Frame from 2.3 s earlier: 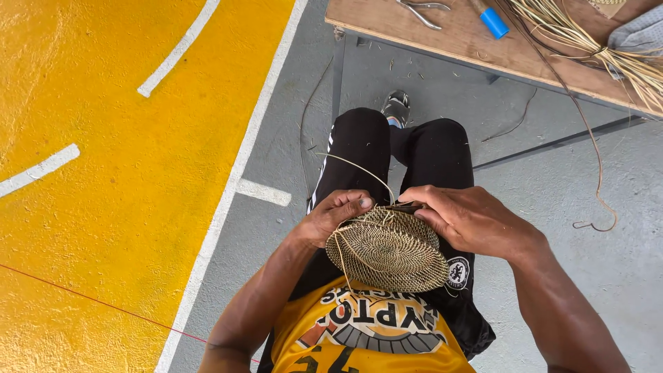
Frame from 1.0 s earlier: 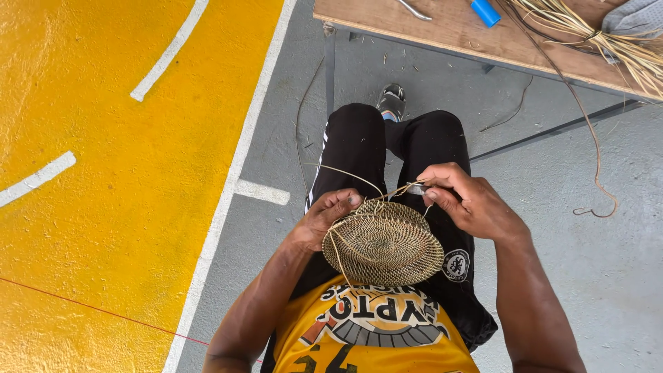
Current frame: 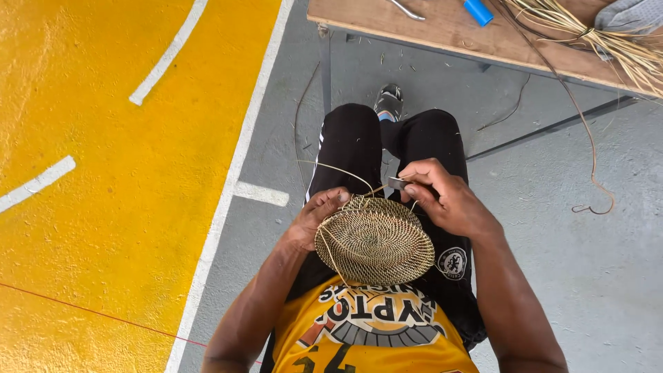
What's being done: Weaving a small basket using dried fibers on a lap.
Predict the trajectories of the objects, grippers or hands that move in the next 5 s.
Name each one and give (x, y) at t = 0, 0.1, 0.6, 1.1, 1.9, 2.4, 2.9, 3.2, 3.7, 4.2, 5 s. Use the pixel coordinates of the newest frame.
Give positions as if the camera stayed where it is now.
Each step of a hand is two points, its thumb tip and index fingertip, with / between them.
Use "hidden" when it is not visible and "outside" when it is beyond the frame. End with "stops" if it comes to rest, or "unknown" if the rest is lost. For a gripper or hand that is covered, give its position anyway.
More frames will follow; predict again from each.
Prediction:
small woven fiber basket: (375, 241) (375, 242) (376, 241) (375, 242) (372, 241) (374, 241) (369, 242) (370, 242) (366, 242) (368, 244) (342, 231)
wooden-handled knife: (408, 186) (413, 184) (405, 187) (415, 181) (406, 177) (411, 178) (406, 177) (405, 178) (408, 178) (402, 180) (507, 123)
left hand: (344, 196)/(345, 209) (343, 197)/(342, 211) (344, 197)/(344, 208) (343, 196)/(344, 209) (338, 197)/(341, 207) (339, 198)/(342, 208) (332, 198)/(336, 209) (335, 199)/(337, 210) (320, 205)/(332, 207) (330, 204)/(335, 212) (298, 197)/(306, 208)
right hand: (407, 190)/(406, 175) (412, 188)/(409, 173) (406, 190)/(404, 173) (418, 183)/(416, 167) (404, 180)/(400, 169) (412, 180)/(400, 167) (404, 180)/(402, 169) (403, 178)/(403, 169) (411, 176)/(404, 156) (402, 182)/(397, 170) (512, 108)/(508, 103)

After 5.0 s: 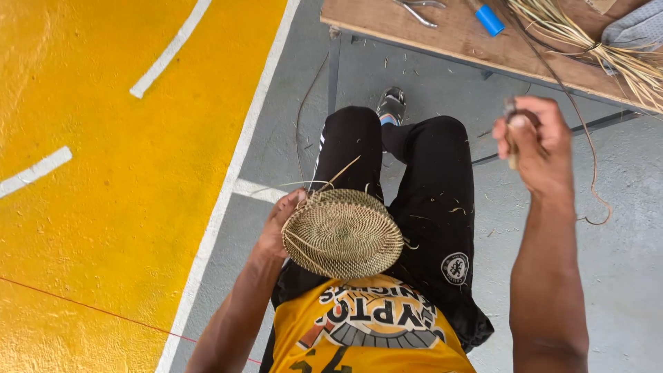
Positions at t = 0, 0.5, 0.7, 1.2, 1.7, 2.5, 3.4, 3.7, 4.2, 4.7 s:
small woven fiber basket: (343, 233) (369, 203) (375, 200) (392, 195) (408, 193) (417, 228) (414, 229) stops
wooden-handled knife: (513, 130) outside outside (466, 12) stops
left hand: (300, 197)/(308, 208) (337, 195)/(342, 202) (358, 200)/(357, 204) (390, 189)/(383, 194) (422, 226)/(423, 209) (413, 200)/(410, 193) (418, 203)/(411, 195) (413, 201)/(409, 192) (412, 205)/(405, 193) (403, 205)/(402, 196)
right hand: (518, 115)/(514, 109) outside outside (427, 64)/(433, 40) (449, 185)/(451, 156) (458, 192)/(461, 183) (434, 206)/(439, 199) (429, 204)/(437, 200) (420, 200)/(429, 198) (416, 205)/(428, 200)

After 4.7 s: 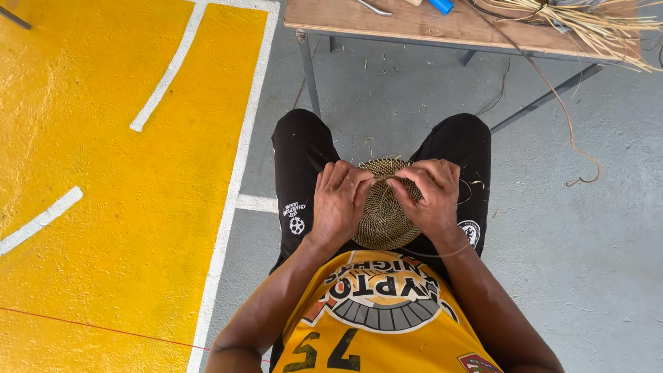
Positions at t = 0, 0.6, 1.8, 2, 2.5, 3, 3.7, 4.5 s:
left hand: (372, 180)/(370, 173) (369, 182)/(366, 176) (376, 174)/(371, 163) (378, 169)/(372, 163) (373, 166)/(366, 164) (373, 177)/(371, 166) (372, 180)/(373, 167) (377, 178)/(375, 172)
right hand: (389, 181)/(399, 174) (386, 180)/(392, 172) (395, 178)/(402, 162) (390, 175)/(393, 170) (485, 128)/(529, 106) (408, 152)/(410, 142) (392, 161)/(393, 148) (391, 163)/(391, 161)

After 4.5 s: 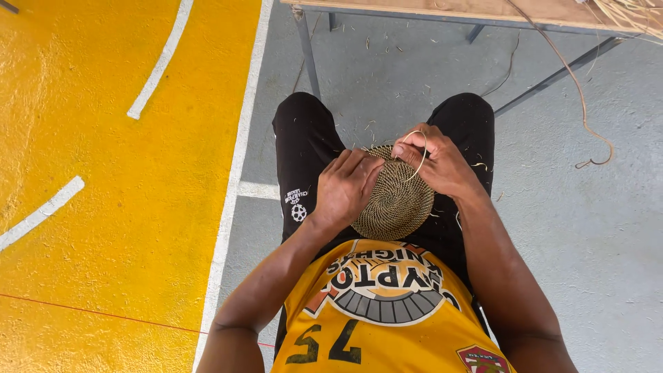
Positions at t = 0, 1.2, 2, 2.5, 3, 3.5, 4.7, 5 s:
left hand: (381, 168)/(378, 162) (380, 172)/(378, 163) (381, 164)/(378, 157) (381, 170)/(383, 162) (381, 164)/(383, 153) (381, 164)/(378, 155) (376, 166)/(381, 144) (377, 167)/(381, 145)
right hand: (395, 153)/(395, 150) (396, 161)/(393, 156) (404, 168)/(406, 159) (400, 160)/(403, 158) (397, 169)/(400, 166) (380, 198)/(377, 201) (398, 150)/(400, 143) (399, 148)/(401, 143)

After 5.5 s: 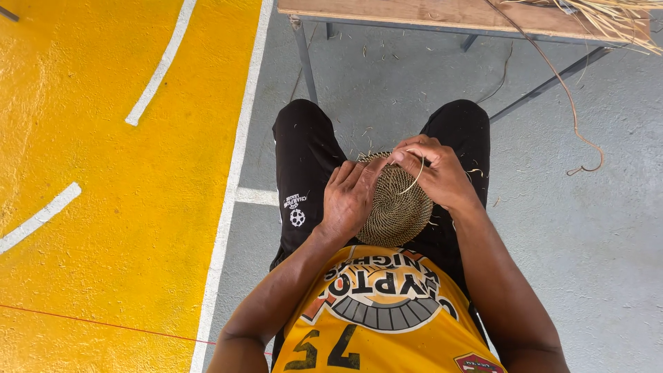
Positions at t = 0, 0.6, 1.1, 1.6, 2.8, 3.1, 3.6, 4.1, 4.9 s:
left hand: (374, 175)/(380, 155) (371, 169)/(373, 153) (371, 169)/(372, 159) (374, 165)/(367, 164) (370, 177)/(371, 167) (370, 177)/(372, 166) (370, 177)/(372, 164) (369, 173)/(375, 162) (368, 164)/(361, 162)
right hand: (396, 159)/(392, 157) (392, 182)/(395, 180) (380, 175)/(382, 167) (371, 243)/(371, 250) (388, 155)/(387, 149) (388, 156)/(388, 150) (381, 164)/(380, 162) (379, 190)/(378, 181) (404, 230)/(394, 232)

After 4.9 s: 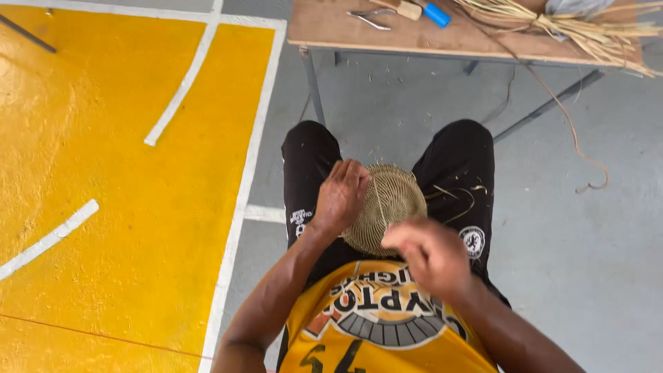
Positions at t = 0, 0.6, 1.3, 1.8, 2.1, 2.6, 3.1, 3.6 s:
left hand: (367, 174)/(360, 172) (366, 194)/(372, 179) (371, 189)/(379, 174) (374, 191)/(383, 178) (373, 191)/(381, 177) (368, 190)/(376, 177) (363, 192)/(370, 179) (371, 188)/(373, 175)
right hand: (402, 236)/(393, 238) (388, 170)/(389, 163) (385, 172)/(386, 170) (388, 176)/(389, 177) (388, 178)/(386, 173) (537, 204)/(542, 187) unknown

